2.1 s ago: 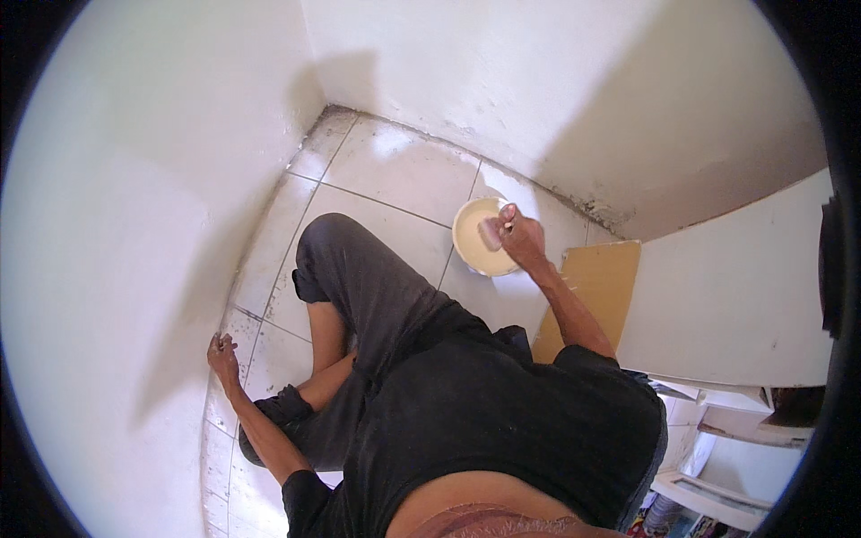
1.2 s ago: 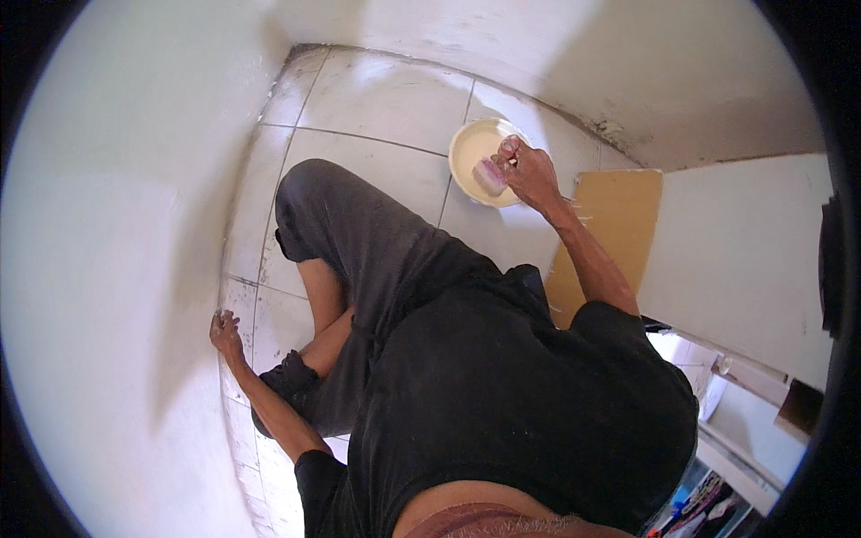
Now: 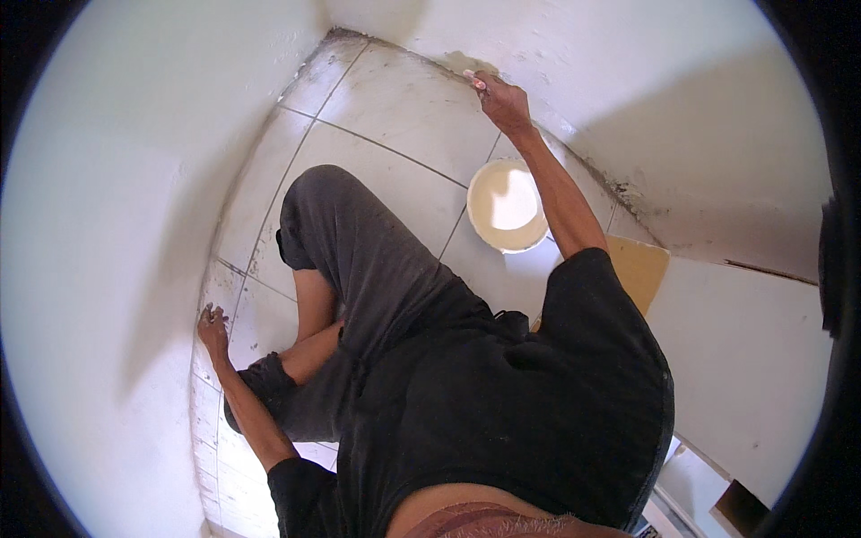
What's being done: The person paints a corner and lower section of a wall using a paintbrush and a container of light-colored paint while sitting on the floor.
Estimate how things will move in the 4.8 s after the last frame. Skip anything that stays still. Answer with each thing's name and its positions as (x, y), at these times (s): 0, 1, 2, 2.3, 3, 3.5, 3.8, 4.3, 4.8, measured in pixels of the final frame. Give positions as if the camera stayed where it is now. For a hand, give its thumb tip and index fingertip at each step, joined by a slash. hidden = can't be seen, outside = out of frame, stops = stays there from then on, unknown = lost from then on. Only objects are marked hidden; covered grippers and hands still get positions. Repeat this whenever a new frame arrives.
pink-handled paintbrush: (476, 82) (471, 71) (468, 25) hidden (518, 85) (490, 175) (458, 127) (309, 89) (451, 80)
white cigarette: hidden hidden hidden hidden hidden (206, 309) (212, 279) (221, 273) (213, 269)
left hand: (219, 309)/(212, 302) (219, 298)/(213, 292) (214, 298)/(207, 292) (212, 295)/(205, 289) (213, 295)/(207, 289) (212, 308)/(198, 302) (219, 279)/(208, 273) (229, 277)/(217, 273) (219, 269)/(210, 266)
right hand: (474, 83)/(474, 75) (473, 76)/(468, 66) (467, 21)/(464, 23) unknown

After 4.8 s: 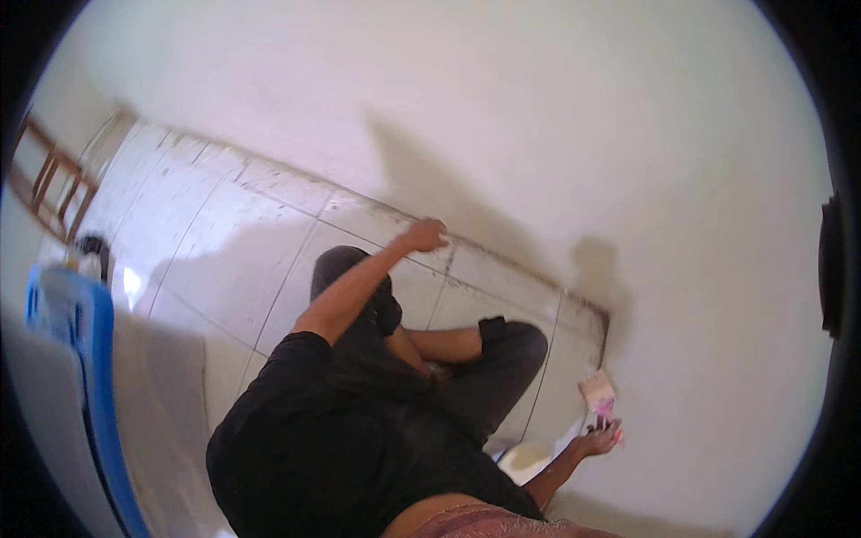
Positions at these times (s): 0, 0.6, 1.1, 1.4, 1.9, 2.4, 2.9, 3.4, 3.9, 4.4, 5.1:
pink-handled paintbrush: (604, 406) (547, 472) (535, 478) (544, 485) (539, 492) (525, 475) (535, 493) (561, 469) (623, 441) (611, 440) (705, 452)
left hand: (447, 246)/(444, 233) (411, 237)/(410, 236) (408, 236)/(404, 236) (409, 231)/(405, 230) (410, 233)/(405, 233) (417, 237)/(415, 234) (418, 237)/(416, 234) (402, 233)/(400, 232) (398, 236)/(396, 235) (402, 240)/(399, 237) (411, 238)/(410, 235)
right hand: (620, 420)/(618, 419) (559, 472)/(558, 479) (545, 477)/(543, 483) (553, 485)/(551, 492) (545, 490)/(543, 496) (540, 478)/(537, 483) (539, 492)/(539, 498) (564, 478)/(564, 481) (619, 444)/(633, 436) (594, 444)/(609, 436) (688, 454)/(700, 449)

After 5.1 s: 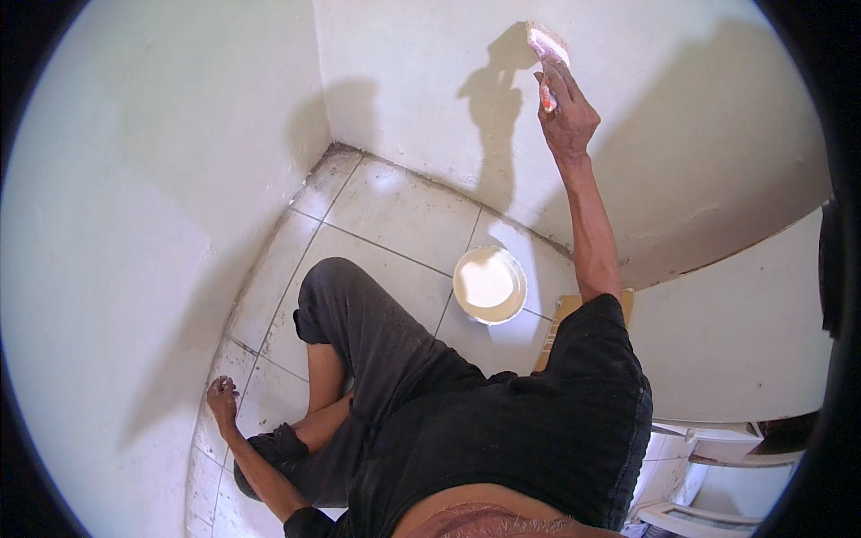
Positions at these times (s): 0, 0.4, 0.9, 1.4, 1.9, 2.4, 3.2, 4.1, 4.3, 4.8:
pink-handled paintbrush: (549, 61) (467, 191) (559, 23) (471, 169) outside (487, 146) (462, 180) (478, 155) (488, 208) (501, 270)
right hand: (540, 86)/(541, 68) (465, 195)/(461, 184) (551, 51)/(549, 30) (471, 174)/(468, 169) outside (489, 146)/(488, 142) (460, 188)/(457, 175) (479, 160)/(478, 144) (494, 199)/(499, 195) (502, 259)/(510, 248)

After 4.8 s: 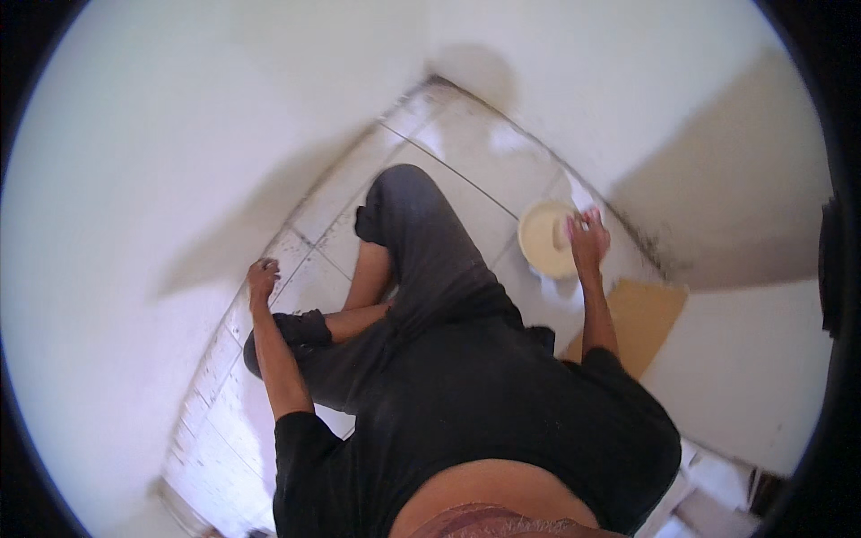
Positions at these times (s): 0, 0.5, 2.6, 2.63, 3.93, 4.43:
pink-handled paintbrush: (569, 227) (570, 235) (586, 237) (587, 238) (579, 237) (570, 246)
right hand: (572, 216)/(583, 209) (572, 225)/(580, 227) (593, 227)/(601, 221) (594, 228)/(601, 221) (581, 222)/(589, 229) (583, 227)/(587, 234)

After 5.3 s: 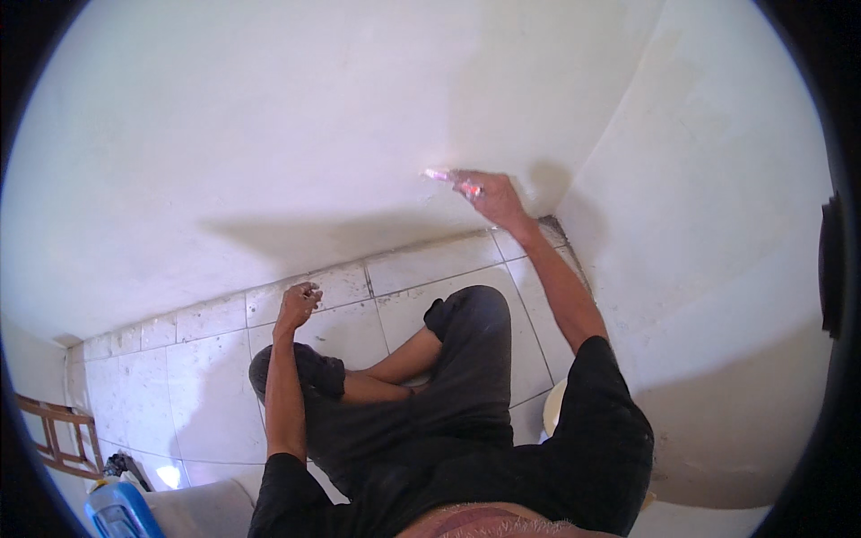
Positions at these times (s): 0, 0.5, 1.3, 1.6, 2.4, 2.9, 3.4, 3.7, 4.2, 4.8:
pink-handled paintbrush: (455, 180) (466, 133) (471, 110) (440, 233) (440, 179) (444, 107) (457, 182) (469, 147) (487, 83) (588, 327)
white cigarette: (315, 293) (325, 289) (331, 287) (330, 290) (329, 290) (329, 292) (325, 293) (326, 298) stops
left hand: (319, 292)/(315, 287) (331, 292)/(327, 286) (332, 291)/(327, 285) (333, 292)/(327, 285) (333, 293)/(327, 285) (334, 293)/(328, 287) (332, 296)/(326, 291) stops
right hand: (462, 186)/(454, 172) (481, 166)/(472, 146) (481, 145)/(470, 125) (451, 251)/(442, 241) (454, 209)/(441, 190) (457, 118)/(448, 106) (467, 208)/(457, 187) (479, 150)/(466, 146) (494, 115)/(485, 96) (594, 323)/(599, 324)

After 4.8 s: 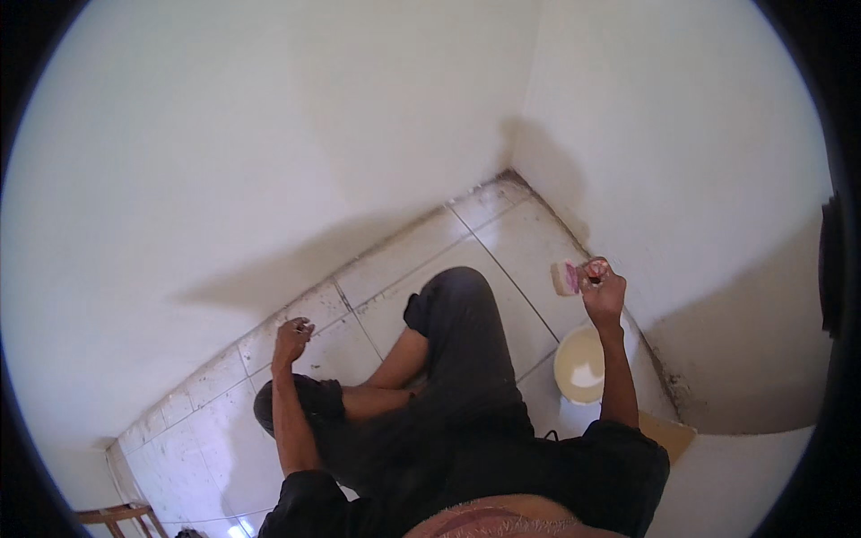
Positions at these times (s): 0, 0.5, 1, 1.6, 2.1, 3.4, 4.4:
pink-handled paintbrush: (574, 278) (610, 335) (599, 357) (628, 371) (603, 368) (603, 372) (618, 379)
right hand: (579, 272)/(586, 272) (613, 329)/(622, 337) (602, 348)/(609, 352) (628, 349)/(631, 358) (602, 354)/(607, 360) (618, 366)/(623, 371) (628, 364)/(634, 368)

